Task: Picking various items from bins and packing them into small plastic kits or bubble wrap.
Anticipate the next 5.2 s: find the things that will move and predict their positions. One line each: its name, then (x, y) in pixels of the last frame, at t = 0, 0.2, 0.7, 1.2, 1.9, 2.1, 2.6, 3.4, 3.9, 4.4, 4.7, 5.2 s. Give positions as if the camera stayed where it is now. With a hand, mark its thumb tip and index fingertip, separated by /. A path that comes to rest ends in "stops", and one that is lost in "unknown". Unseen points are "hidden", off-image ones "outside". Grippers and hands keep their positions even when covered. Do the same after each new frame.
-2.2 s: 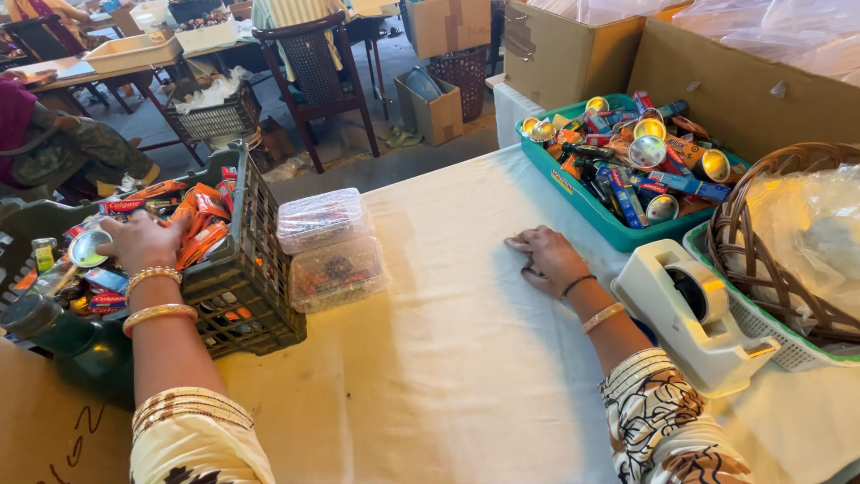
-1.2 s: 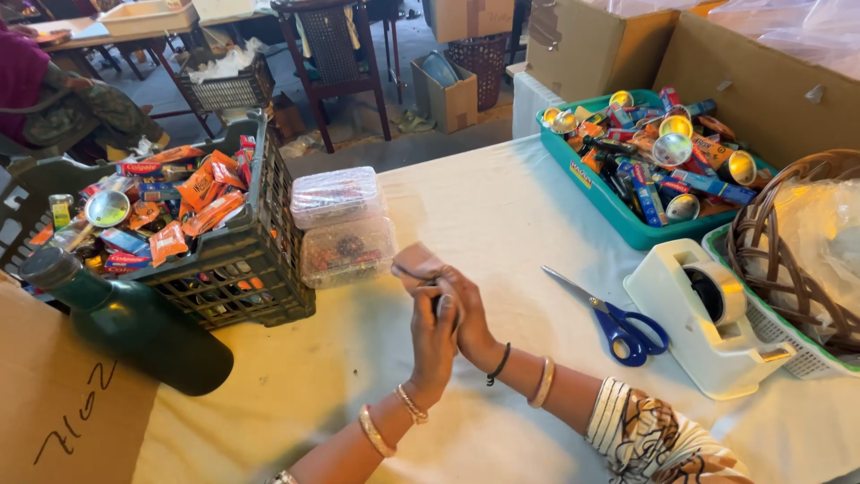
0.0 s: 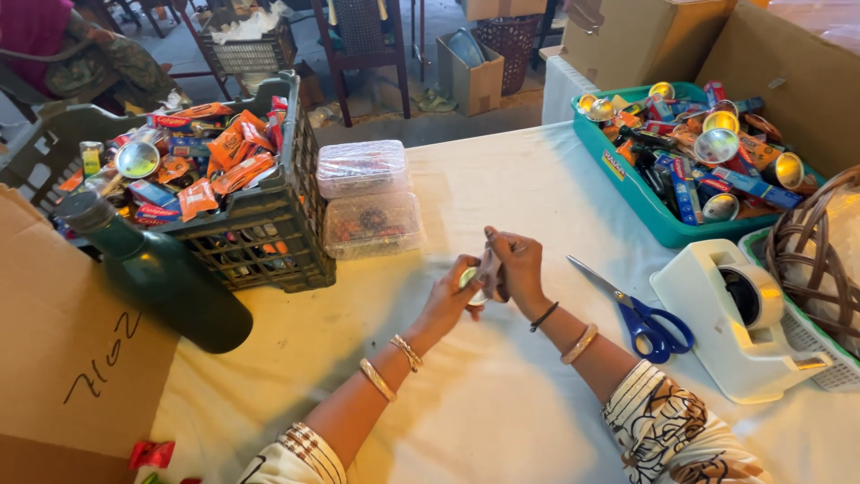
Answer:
small brown cloth: (492, 273) (509, 255) (471, 259) (479, 269) (467, 218) (449, 254) (467, 256) (463, 250) (505, 235) (519, 229) (519, 237) (520, 238)
round dark green capsule: (470, 282) (447, 277) (440, 284) (431, 293) stops
orange sachet: (198, 198) (198, 198) (198, 198) (252, 187) (334, 170) (373, 197) (446, 246) (440, 260) (453, 281) (459, 286) stops
left hand: (484, 278)/(485, 270) (463, 276)/(458, 271) (458, 280)/(445, 267) (205, 177)/(183, 170) (343, 184)/(343, 161) (445, 252)/(446, 221) (443, 258)/(442, 236) (422, 250)/(417, 247) (435, 276)/(429, 247) (218, 150)/(219, 131) (188, 148)/(163, 115) (187, 175)/(181, 158)
right hand: (489, 229)/(490, 256) (513, 214)/(509, 234) (482, 282)/(474, 250) (482, 287)/(478, 269) (465, 233)/(468, 221) (443, 241)/(462, 211) (474, 252)/(444, 241) (458, 254)/(465, 263) (497, 238)/(505, 252) (516, 237)/(523, 234) (514, 241)/(526, 240) (517, 242)/(530, 244)

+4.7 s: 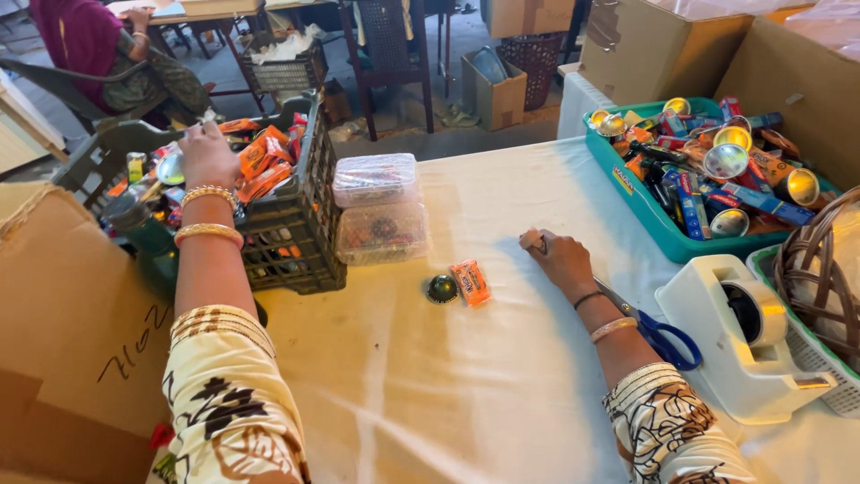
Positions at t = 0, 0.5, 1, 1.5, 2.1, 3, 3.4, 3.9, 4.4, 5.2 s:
small brown cloth: (531, 241) (531, 241) (533, 233) (454, 258) (489, 230) (490, 252) (488, 254) (509, 250) (532, 250) (530, 253)
blue Colgate toothpaste box: hidden hidden (243, 86) (351, 168) (456, 247) (462, 270) (473, 265) (491, 264) (493, 274) (493, 274)
left hand: (227, 152)/(206, 122) (224, 176)/(219, 161) (235, 116)/(215, 106) (452, 272)/(456, 255) (432, 259)/(432, 253) (445, 273)/(443, 258) (446, 272)/(444, 250) (427, 258)/(423, 244) (335, 194)/(334, 191) (298, 180)/(301, 172)
right hand: (526, 244)/(538, 244) (528, 245)/(542, 248) (526, 239)/(534, 239) (448, 273)/(447, 243) (499, 233)/(487, 229) (480, 266)/(489, 270) (484, 278)/(492, 262) (496, 264)/(512, 263) (521, 240)/(528, 259) (518, 243)/(528, 265)

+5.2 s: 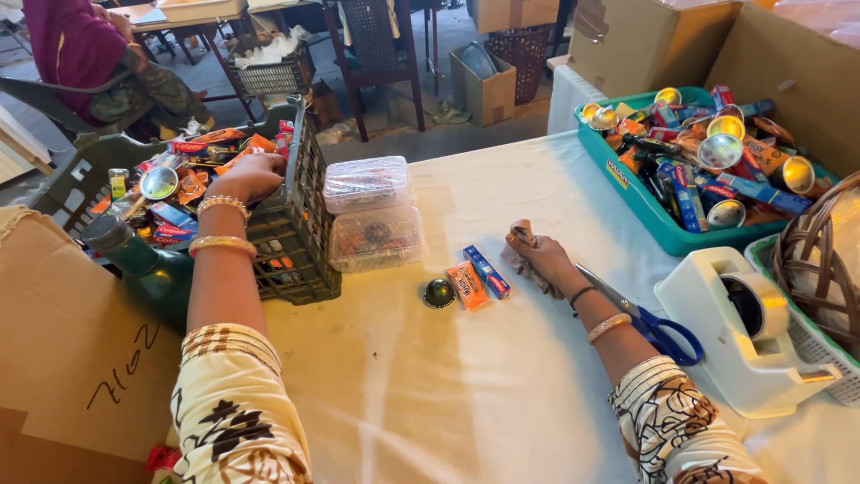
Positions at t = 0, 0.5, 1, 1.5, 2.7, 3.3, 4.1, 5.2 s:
small brown cloth: (521, 249) (518, 248) (515, 251) (511, 249) (472, 253) (505, 235) (566, 255) (566, 255)
small dark bottle with green label: hidden (260, 156) (248, 164) (401, 177) (469, 274) (464, 277) (477, 247) (497, 268)
left hand: (285, 184)/(288, 176) (249, 133)/(242, 133) (225, 128)/(227, 129) (377, 200)/(361, 196) (477, 293)/(477, 261) (468, 287)/(467, 273) (450, 285)/(440, 262) (454, 301)/(435, 263)
right hand: (508, 238)/(520, 260) (506, 239)/(516, 259) (509, 230)/(514, 254) (510, 231)/(509, 237) (481, 245)/(466, 249) (498, 241)/(505, 239) (481, 264)/(482, 236) (579, 223)/(585, 202)

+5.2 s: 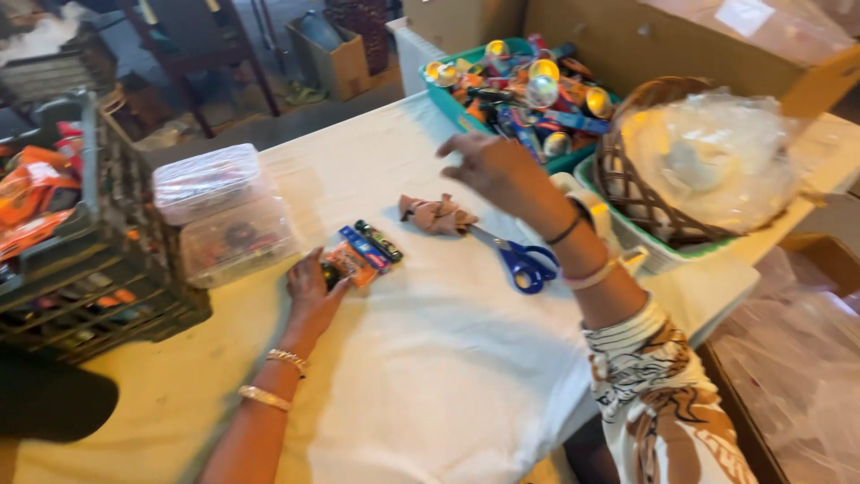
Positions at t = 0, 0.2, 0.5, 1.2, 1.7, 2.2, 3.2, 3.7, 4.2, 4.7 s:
clear plastic bag: hidden hidden hidden hidden (674, 112) (581, 118) (348, 264) stops
smooth white stone: (699, 164) (696, 160) (693, 156) (717, 149) (738, 136) (691, 151) (709, 171) stops
left hand: (349, 283)/(319, 249) (340, 277)/(315, 247) (365, 248)/(357, 229) (663, 114)/(680, 76) (664, 96)/(651, 94) (554, 89)/(548, 76) (289, 260)/(310, 257) (307, 264)/(310, 259) (331, 286)/(328, 253) (326, 288)/(317, 253)
right hand: (446, 177)/(447, 156) (596, 119)/(607, 112) (673, 163)/(690, 132) (705, 171)/(703, 131) (724, 159)/(725, 114) (670, 175)/(675, 137) (357, 222)/(361, 221) (370, 216)/(375, 217) stops

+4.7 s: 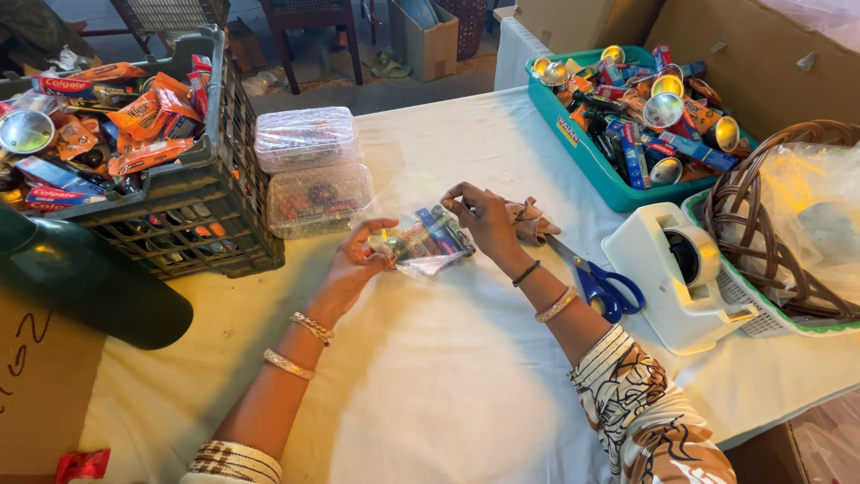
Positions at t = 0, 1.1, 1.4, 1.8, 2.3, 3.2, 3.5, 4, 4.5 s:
blue Colgate toothpaste box: (438, 231) (438, 231) (441, 225) (433, 216) (442, 229) (460, 225) (459, 228) (444, 243) (425, 278)
clear plastic bag: (421, 242) (407, 291) (399, 300) (397, 301) (401, 297) (400, 287) stops
left hand: (391, 257)/(390, 222) (392, 270)/(385, 261) (381, 273)/(368, 272) (382, 277)/(378, 271) (383, 276)/(379, 271) (377, 265)/(382, 264) (377, 264)/(381, 261) (373, 258)/(377, 256) (381, 255)/(381, 255)
right hand: (446, 201)/(447, 199) (449, 217)/(441, 218) (450, 239)/(446, 226) (418, 255)/(424, 228) (443, 245)/(443, 214) (455, 204)/(466, 205) (454, 208)/(460, 213) (452, 229)/(448, 229) (436, 245)/(439, 247)

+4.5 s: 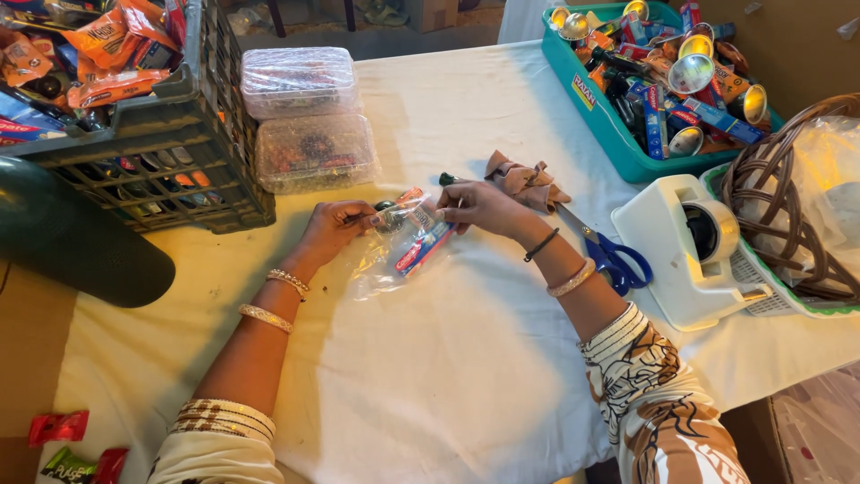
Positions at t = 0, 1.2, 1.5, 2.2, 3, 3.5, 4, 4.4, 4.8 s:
blue Colgate toothpaste box: (423, 247) (379, 264) (374, 264) (383, 276) (389, 273) stops
small dark bottle with green label: (457, 184) (457, 184) (457, 184) (457, 184) (469, 165) (468, 172) (461, 178) (415, 192) (418, 191)
clear plastic bag: (396, 251) (381, 252) (376, 252) (380, 255) (385, 253) stops
left hand: (377, 221)/(377, 221) (369, 219)/(365, 224) (369, 217)/(364, 221) (369, 217)/(363, 214) (368, 215)/(363, 218) (370, 216)/(363, 218) (375, 213)/(365, 204) (419, 211)/(410, 188) (415, 204)/(418, 198)
right hand: (438, 213)/(440, 215) (420, 242)/(422, 242) (418, 267)/(401, 233) (420, 259)/(403, 258) (475, 196)/(481, 169) (466, 184)/(463, 168) (467, 171)/(470, 164) (452, 159)/(431, 176) (443, 170)/(440, 173)

